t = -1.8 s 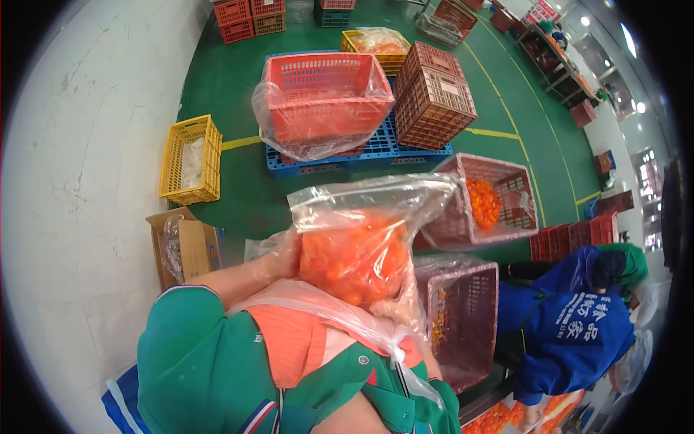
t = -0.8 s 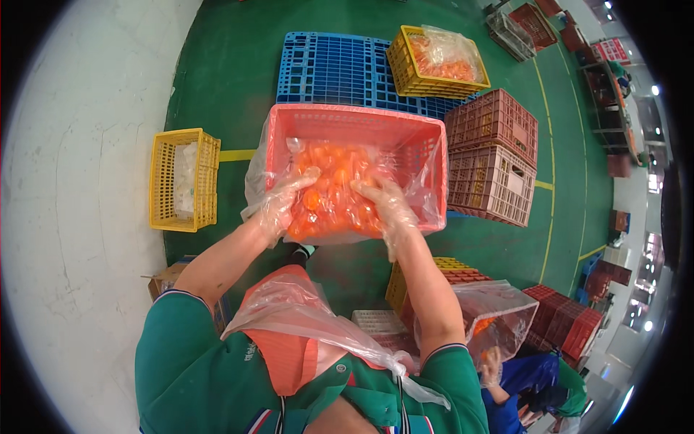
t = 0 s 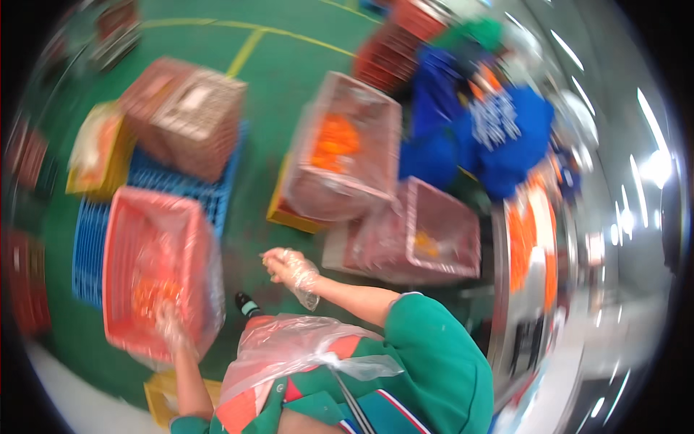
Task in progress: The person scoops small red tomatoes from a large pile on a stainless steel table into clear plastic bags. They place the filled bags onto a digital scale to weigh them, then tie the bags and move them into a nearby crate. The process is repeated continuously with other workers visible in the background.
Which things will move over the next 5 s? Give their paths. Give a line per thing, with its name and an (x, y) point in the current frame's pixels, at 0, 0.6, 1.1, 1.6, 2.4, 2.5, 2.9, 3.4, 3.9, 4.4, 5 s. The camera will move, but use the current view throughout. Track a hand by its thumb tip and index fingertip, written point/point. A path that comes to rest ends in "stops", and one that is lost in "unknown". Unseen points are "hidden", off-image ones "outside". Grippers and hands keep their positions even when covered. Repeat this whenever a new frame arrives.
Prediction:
clear plastic zip bag: hidden hidden hidden hidden hidden hidden hidden hidden hidden (532, 363) (510, 340)
left hand: (167, 304)/(165, 298) (424, 273)/(421, 268) (492, 288)/(495, 287) (508, 292)/(512, 293) (504, 300)/(510, 298) (507, 301)/(513, 299) (508, 301)/(514, 301) (506, 302)/(512, 300) (505, 298)/(508, 297) (523, 316)/(517, 316) (506, 318)/(505, 318)
right hand: (268, 262)/(263, 259) (424, 336)/(420, 334) (496, 393)/(494, 391) (486, 429)/(482, 433) (487, 409)/(488, 413) (481, 405)/(482, 409) (467, 405)/(466, 409) (462, 417)/(460, 420) outside (521, 354)/(527, 347) (515, 338)/(521, 333)

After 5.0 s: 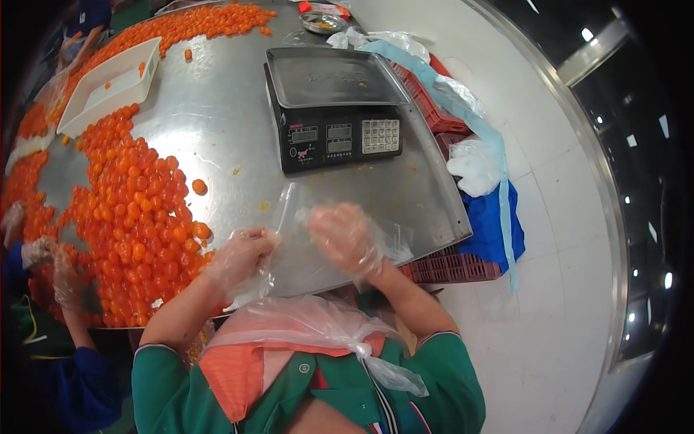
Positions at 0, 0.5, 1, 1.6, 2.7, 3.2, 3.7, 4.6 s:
clear plastic zip bag: (325, 244) (228, 243) (222, 216) (177, 150) (269, 187) (273, 174) (264, 172) (301, 147)
black digital scale: (336, 109) (339, 104) (346, 104) (381, 105) stops
left hand: (275, 244)/(275, 246) (169, 253)/(183, 241) (179, 233)/(184, 214) (164, 130)/(165, 117) (253, 229)/(252, 238) (256, 226)/(252, 236) (243, 225)/(242, 237) (172, 288)/(173, 259)
right hand: (322, 238)/(312, 226) (257, 150)/(256, 139) (284, 117)/(275, 106) (288, 103)/(287, 95) (257, 245)/(246, 231) (261, 235)/(251, 230) (257, 226)/(253, 212) (298, 161)/(291, 140)

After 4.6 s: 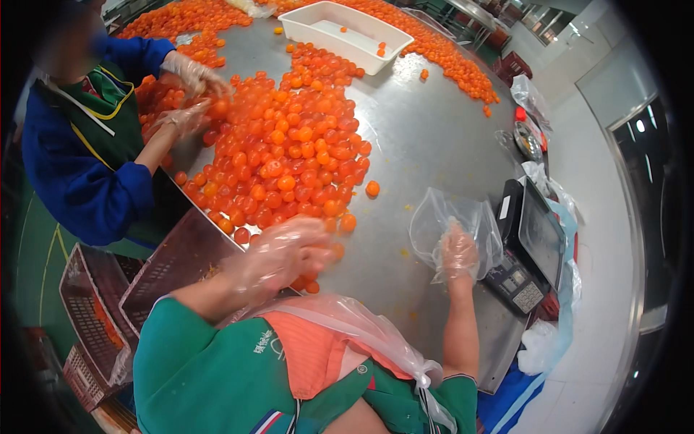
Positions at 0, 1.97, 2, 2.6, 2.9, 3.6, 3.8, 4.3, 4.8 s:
handful of small tomatoes: hidden hidden hidden hidden hidden (345, 239) (333, 243) (306, 218) (305, 218)
left hand: (308, 249)/(321, 226) (258, 247)/(255, 224) (251, 249)/(246, 226) (293, 250)/(291, 233) (284, 218)/(281, 192) (273, 221)/(280, 240) (281, 214)/(295, 228) (293, 197)/(319, 194) (294, 195)/(320, 189)
right hand: (446, 239)/(455, 219) (347, 226)/(343, 205) (342, 236)/(339, 211) (324, 275)/(313, 238) (353, 256)/(357, 213) (359, 258)/(382, 204) (351, 226)/(378, 178) (309, 226)/(312, 199) (304, 233)/(312, 195)

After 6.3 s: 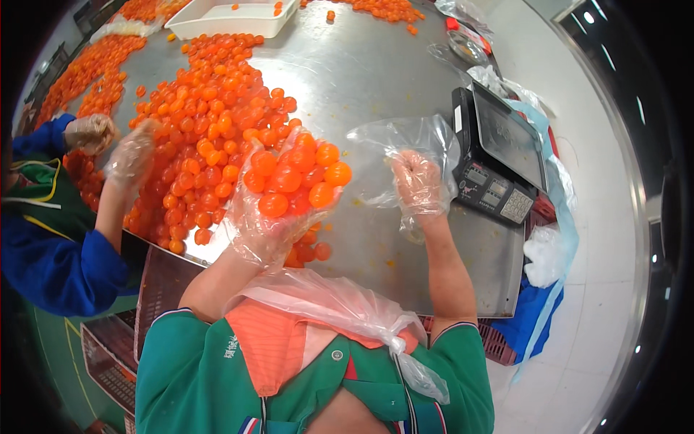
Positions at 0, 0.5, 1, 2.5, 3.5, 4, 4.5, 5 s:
clear plastic zip bag: (410, 154) (386, 176) (381, 180) (384, 179) (394, 186) (380, 177) (394, 179) (394, 179)
handful of small tomatoes: (295, 176) (325, 188) (373, 178) (371, 184) hidden hidden hidden hidden
handful of small tomatoes: hidden hidden (300, 247) (283, 240) (383, 174) hidden hidden hidden
handful of small tomatoes: hidden hidden hidden hidden hidden hidden (255, 201) (224, 193)
left hand: (262, 164)/(293, 159) (321, 160)/(341, 166) (383, 148)/(387, 156) (286, 266)/(290, 221) (389, 149)/(393, 162) (230, 170)/(246, 171) (190, 235)/(209, 240) (196, 181)/(222, 171)
right hand: (396, 163)/(399, 165) (368, 163)/(366, 164) (408, 158)/(406, 156) (289, 263)/(290, 207) (407, 168)/(400, 157) (414, 190)/(423, 165) (283, 199)/(300, 157) (225, 173)/(230, 147)

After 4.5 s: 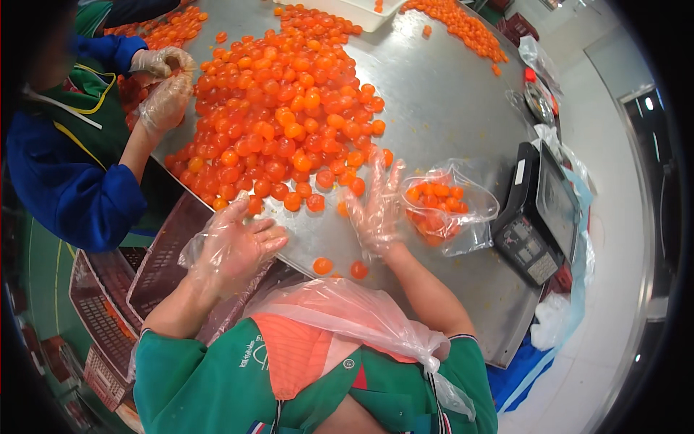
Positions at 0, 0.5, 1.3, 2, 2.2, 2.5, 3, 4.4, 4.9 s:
clear plastic zip bag: (447, 204) (447, 204) (447, 204) (447, 204) (447, 204) (446, 209) (431, 202) (465, 190) (428, 193)
handful of small tomatoes: (320, 187) (289, 168) (389, 179) (452, 215) (454, 205) (449, 198) (449, 193) hidden hidden
left hand: (241, 198)/(254, 209) (264, 145)/(291, 145) (376, 145)/(406, 149) (456, 190)/(468, 196) (454, 184)/(465, 188) (448, 187)/(460, 188) (428, 203)/(432, 184) (452, 169)/(466, 155) (386, 170)/(400, 157)
right hand: (348, 195)/(379, 160) (298, 148)/(311, 124) (391, 188)/(413, 161) (485, 210)/(470, 200) (499, 202)/(476, 191) (474, 195)/(457, 189) (478, 211)/(492, 203) (538, 182)/(528, 177) (461, 170)/(456, 171)

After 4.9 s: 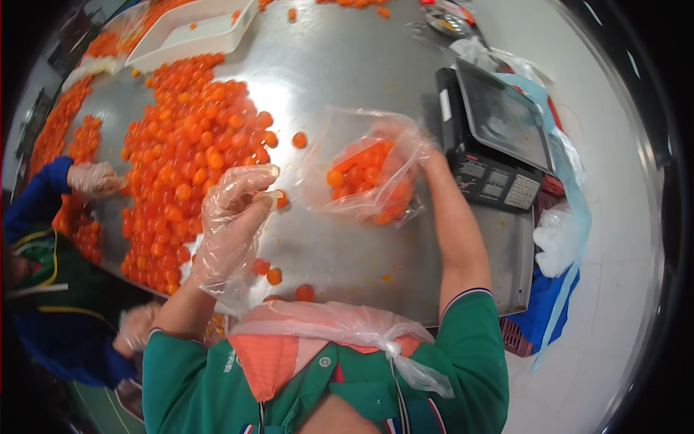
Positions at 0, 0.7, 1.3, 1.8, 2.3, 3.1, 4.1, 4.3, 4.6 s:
handful of small tomatoes: hidden hidden hidden (237, 219) (214, 222) (202, 228) (266, 159) (338, 136) (345, 155)
left hand: (267, 201)/(271, 182) (304, 312)/(315, 305) (184, 264)/(181, 245) (198, 262)/(216, 257) (178, 213)/(201, 191) (196, 226)/(201, 205) (221, 129)/(262, 114) (303, 103)/(334, 99) (328, 116)/(341, 114)
right hand: (381, 135)/(379, 139) (390, 158)/(381, 127) (309, 278)/(286, 255) (258, 177)/(276, 137) (210, 196)/(208, 173) (201, 257)/(178, 233) (368, 211)/(372, 202) (378, 220)/(376, 201) (382, 193)/(373, 168)

